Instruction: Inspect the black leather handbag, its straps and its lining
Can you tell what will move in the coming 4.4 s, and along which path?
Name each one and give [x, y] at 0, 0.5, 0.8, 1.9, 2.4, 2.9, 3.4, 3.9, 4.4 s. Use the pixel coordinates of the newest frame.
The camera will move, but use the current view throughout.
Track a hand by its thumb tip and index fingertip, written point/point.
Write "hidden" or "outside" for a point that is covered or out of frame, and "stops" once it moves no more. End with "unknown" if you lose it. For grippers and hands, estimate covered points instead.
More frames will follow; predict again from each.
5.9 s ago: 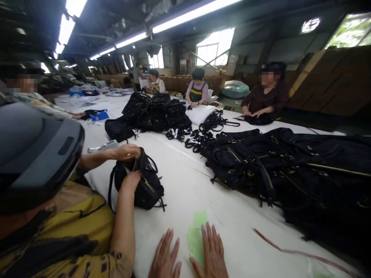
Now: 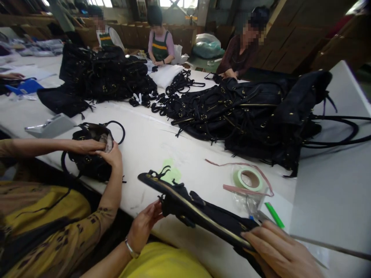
black leather handbag: [212, 220] [191, 219] [188, 224] [199, 230] [213, 253] [209, 272] [214, 269] [209, 240] [187, 246]
left hand: [152, 205]/[161, 200] [134, 262]/[141, 252] [156, 233]/[161, 215] [116, 212]/[124, 204] [118, 239]/[121, 224] unknown
right hand: [252, 249]/[240, 240] [219, 225]/[210, 223] [229, 231]/[224, 217] [266, 246]/[265, 238] unknown

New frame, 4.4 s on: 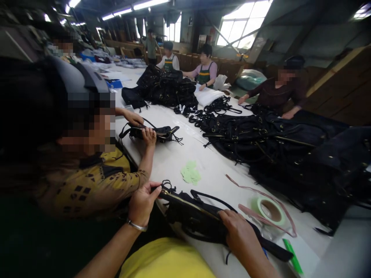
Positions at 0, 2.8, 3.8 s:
black leather handbag: [203, 219] [212, 221] [204, 227]
left hand: [163, 184]/[161, 182] [156, 187]/[154, 184] [187, 216]/[200, 210]
right hand: [236, 227]/[220, 219] [237, 235]/[230, 220] [218, 245]/[216, 201]

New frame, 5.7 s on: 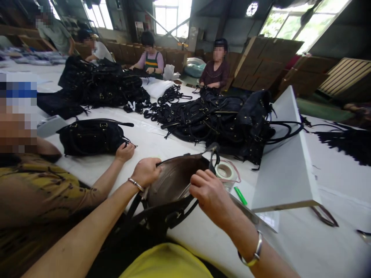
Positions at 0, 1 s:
black leather handbag: [173, 189] [190, 211]
left hand: [162, 167]/[159, 169] [189, 244]/[191, 240]
right hand: [192, 187]/[195, 197] [187, 181]/[192, 186]

